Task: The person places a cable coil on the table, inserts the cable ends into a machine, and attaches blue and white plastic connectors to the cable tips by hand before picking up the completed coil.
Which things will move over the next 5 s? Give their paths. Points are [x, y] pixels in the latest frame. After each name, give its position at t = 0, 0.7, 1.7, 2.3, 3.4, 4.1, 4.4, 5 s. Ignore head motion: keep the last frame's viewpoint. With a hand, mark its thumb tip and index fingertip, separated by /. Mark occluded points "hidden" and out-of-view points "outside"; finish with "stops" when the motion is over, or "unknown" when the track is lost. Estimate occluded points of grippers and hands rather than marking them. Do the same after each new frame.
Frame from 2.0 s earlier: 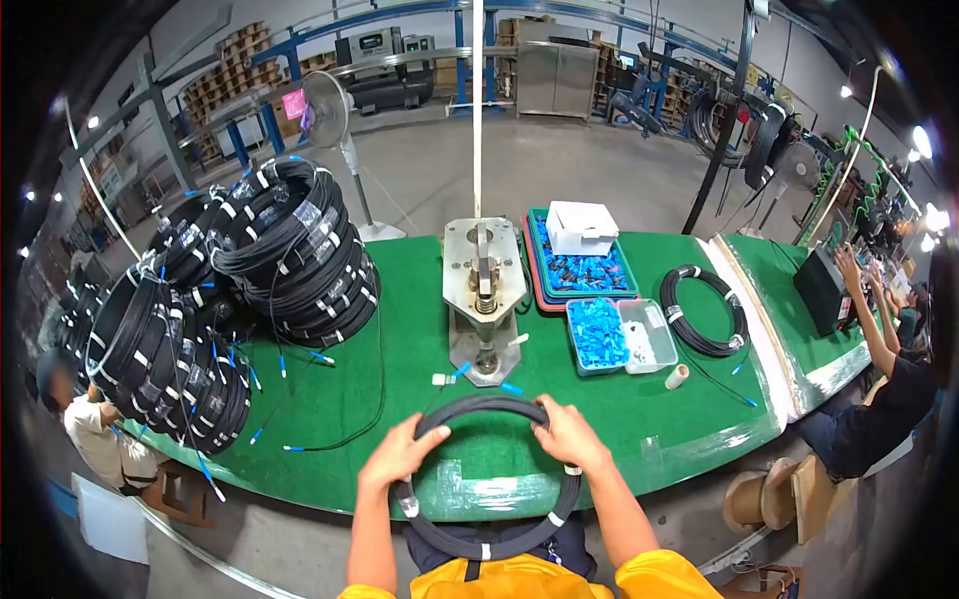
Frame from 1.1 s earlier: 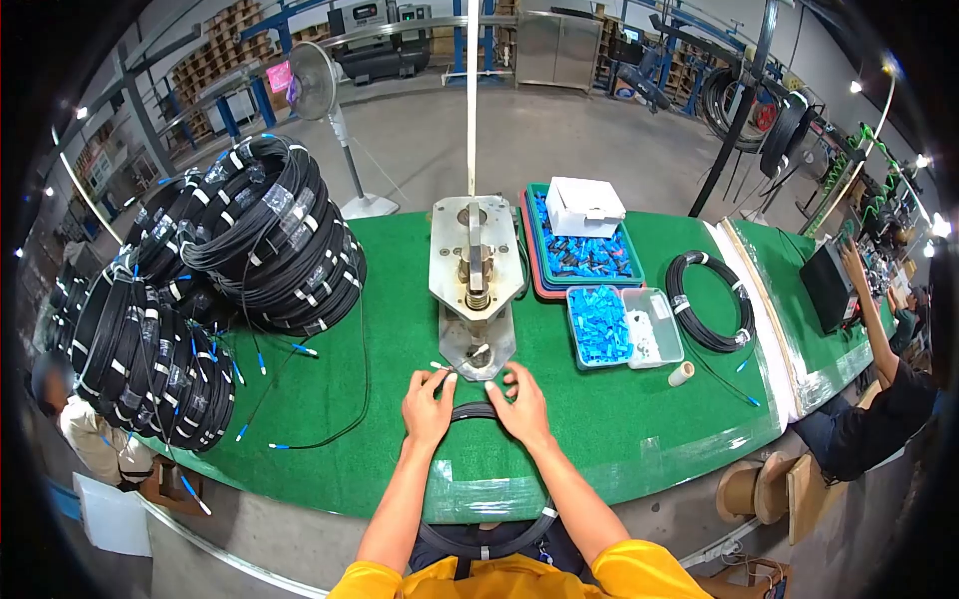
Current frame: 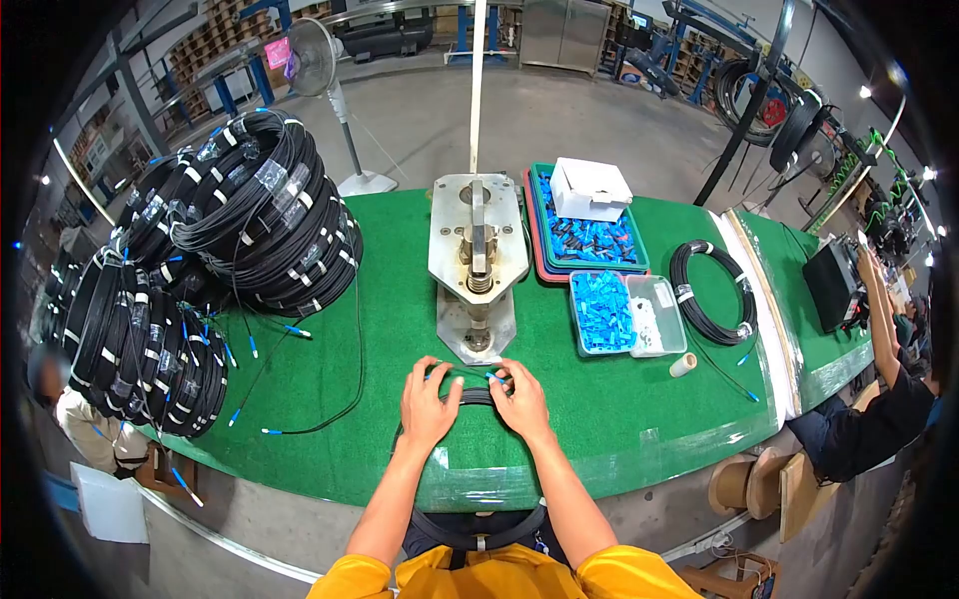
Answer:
black cable coil with blue-tipped ends: [477, 467] [476, 443] stops
left hand: [460, 382]/[448, 365] [456, 383]/[453, 365] [458, 357]/[450, 355] [449, 332]/[446, 340] [445, 340]/[442, 350] [446, 340]/[443, 349] [458, 356]/[462, 335] [461, 346]/[460, 338]
right hand: [491, 380]/[497, 366] [487, 382]/[486, 360] [492, 354]/[495, 351] [491, 334]/[497, 324] [491, 338]/[489, 341] stops

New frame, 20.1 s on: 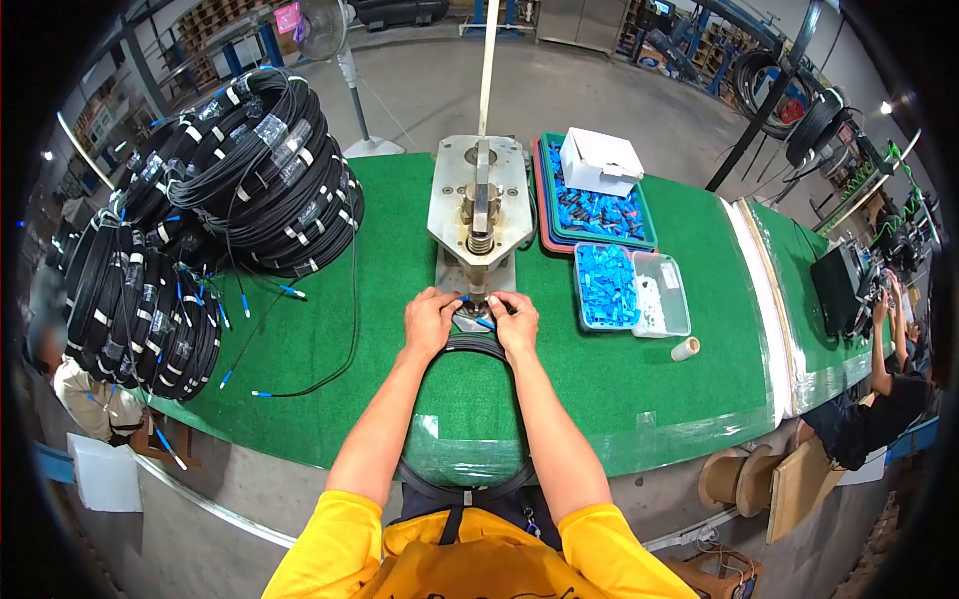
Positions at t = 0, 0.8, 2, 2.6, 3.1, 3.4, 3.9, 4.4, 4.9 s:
left hand: [457, 303]/[456, 297] [457, 304]/[457, 298] [457, 303]/[455, 300] [455, 304]/[453, 303] [455, 302]/[453, 300] [438, 294]/[435, 280] [461, 307]/[458, 298] [459, 308]/[455, 299] [455, 308]/[448, 295]
right hand: [489, 300]/[492, 294] [488, 301]/[492, 295] [493, 297]/[499, 301] [489, 300]/[493, 300] [492, 301]/[498, 299] [505, 296]/[512, 286] [490, 303]/[495, 294] [492, 305]/[494, 297] [499, 303]/[508, 289]

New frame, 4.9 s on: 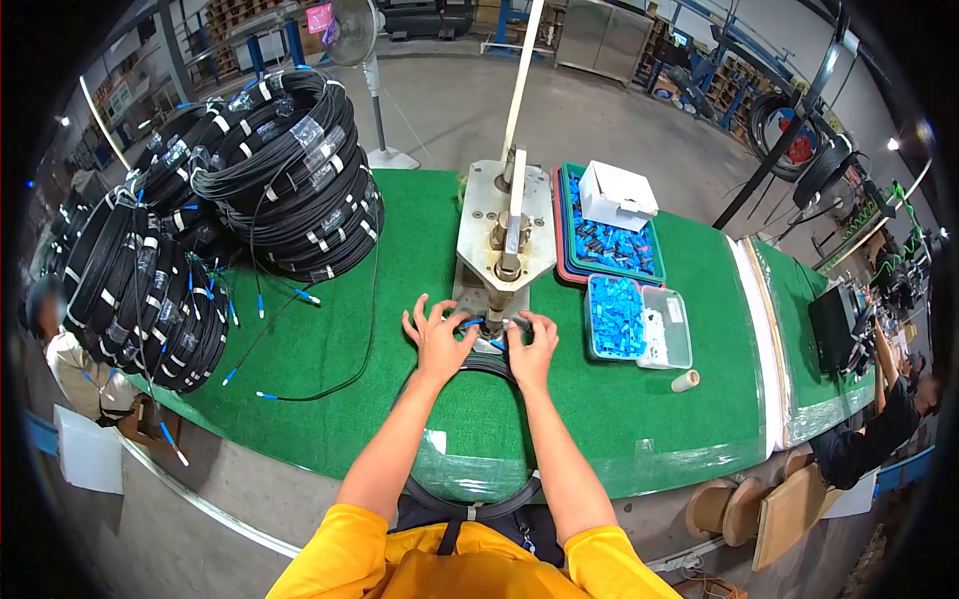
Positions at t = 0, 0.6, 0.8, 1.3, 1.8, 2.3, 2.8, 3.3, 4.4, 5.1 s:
black cable coil with blue-tipped ends: [470, 437] [470, 436] [471, 436] [478, 457] [520, 464] [545, 440] [546, 431] [543, 437] [532, 453] [534, 457]
small blue plastic connector housing: hidden hidden hidden hidden hidden hidden hidden [616, 334] [547, 424] [550, 438]
left hand: [471, 329]/[466, 316] [475, 326]/[470, 320] [474, 327]/[468, 323] [476, 357]/[467, 359] [545, 369]/[539, 366] [571, 353]/[571, 346] [586, 344]/[592, 334] [586, 354]/[591, 347] [527, 430]/[527, 420] [537, 439]/[544, 428]
right hand: [514, 327]/[523, 314] [503, 327]/[508, 321] [505, 325]/[508, 320] [517, 353]/[517, 345] [579, 380]/[581, 374] [599, 361]/[604, 352] [616, 339]/[619, 326] [614, 340]/[618, 329] [537, 431]/[544, 413] [544, 439]/[548, 433]

